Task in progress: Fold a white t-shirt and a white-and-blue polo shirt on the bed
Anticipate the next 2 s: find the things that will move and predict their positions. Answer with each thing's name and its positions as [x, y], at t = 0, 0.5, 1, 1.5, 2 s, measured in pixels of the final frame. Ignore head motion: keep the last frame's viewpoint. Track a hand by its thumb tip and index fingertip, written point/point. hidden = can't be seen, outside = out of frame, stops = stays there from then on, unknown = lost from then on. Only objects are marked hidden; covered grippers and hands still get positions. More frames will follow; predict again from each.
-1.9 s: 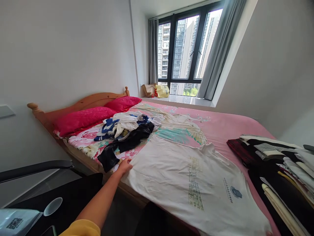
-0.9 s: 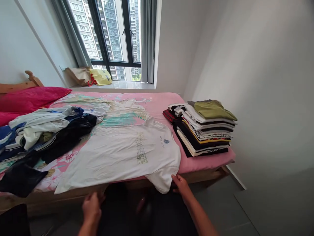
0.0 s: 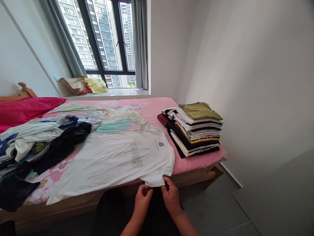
left hand: [153, 189]/[149, 189] [150, 184]/[148, 178] [134, 199]/[137, 198] [140, 169]/[137, 161] [117, 181]/[117, 173]
right hand: [162, 184]/[160, 179] [159, 183]/[158, 172] [165, 192]/[164, 197] [156, 162]/[157, 155] [173, 175]/[166, 166]

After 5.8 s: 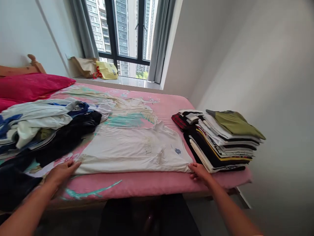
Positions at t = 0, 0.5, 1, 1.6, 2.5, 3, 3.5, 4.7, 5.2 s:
left hand: [84, 159]/[77, 161] [148, 175]/[153, 173] [175, 169]/[179, 160] [180, 168]/[184, 162] [162, 159]/[161, 150] [124, 173]/[121, 165] [88, 169]/[81, 162] [107, 162]/[111, 155] [160, 178]/[164, 172]
right hand: [187, 164]/[189, 167] [193, 171]/[192, 159] [189, 168]/[189, 167] [200, 170]/[195, 167] [195, 177]/[192, 166] [193, 180]/[190, 170] [192, 182]/[189, 172] [191, 181]/[190, 170] [195, 177]/[198, 165]

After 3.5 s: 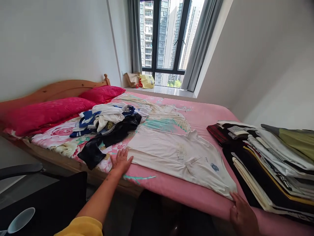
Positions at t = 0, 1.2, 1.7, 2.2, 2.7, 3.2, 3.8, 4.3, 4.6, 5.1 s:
white t-shirt: [171, 154] [171, 154] [171, 154] [173, 148] [174, 148] [170, 147] [171, 147] [172, 152] stops
left hand: [132, 156]/[128, 149] [146, 154]/[149, 149] [193, 184]/[198, 181] [216, 189]/[220, 178] [222, 177]/[222, 175] [201, 160]/[194, 152] [197, 157]/[195, 152] [173, 169]/[175, 162] [144, 157]/[142, 150] [140, 166]/[147, 158]
right hand: [233, 206]/[230, 192] [233, 205]/[231, 190] [239, 201]/[244, 188] [238, 187]/[234, 175] [247, 187]/[241, 183] [243, 194]/[239, 185] [242, 192]/[239, 194] [205, 181]/[202, 172] [208, 187]/[211, 175] [215, 191]/[212, 177]

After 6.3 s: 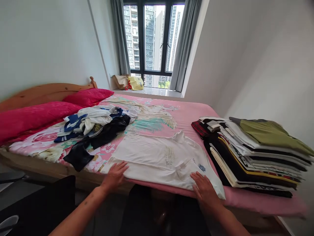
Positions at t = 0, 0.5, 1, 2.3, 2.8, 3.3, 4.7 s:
white t-shirt: [159, 159] [161, 157] [161, 157] [164, 152] [162, 153] [162, 152] [158, 156]
left hand: [121, 176]/[129, 168] [124, 166]/[121, 157] [133, 162]/[136, 159] [188, 160]/[185, 160] [190, 157]/[186, 159] [190, 159]/[185, 158] [194, 175]/[194, 162]
right hand: [194, 186]/[189, 175] [190, 177]/[189, 168] [181, 177]/[181, 166] [219, 188]/[220, 192] [220, 186]/[219, 190] [218, 192]/[216, 188] [199, 185]/[200, 173]

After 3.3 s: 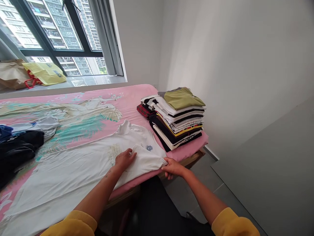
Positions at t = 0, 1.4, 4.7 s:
left hand: [135, 152]/[132, 153] [142, 166]/[140, 153] [41, 162]/[48, 161]
right hand: [162, 169]/[161, 166] [147, 174]/[147, 161] [120, 129]/[123, 129]

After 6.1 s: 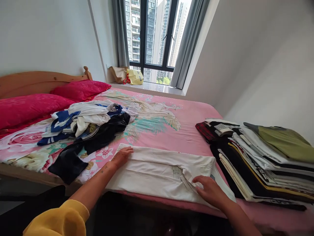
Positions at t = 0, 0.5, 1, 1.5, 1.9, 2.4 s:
left hand: [127, 155]/[134, 152] [132, 153]/[131, 146] [138, 152]/[137, 144] [162, 160]/[161, 150] [143, 156]/[141, 148] [201, 185]/[204, 185]
right hand: [198, 184]/[193, 181] [182, 159]/[183, 153] [189, 156]/[191, 150] [187, 160]/[188, 153] [187, 157]/[188, 151] [230, 187]/[221, 183]

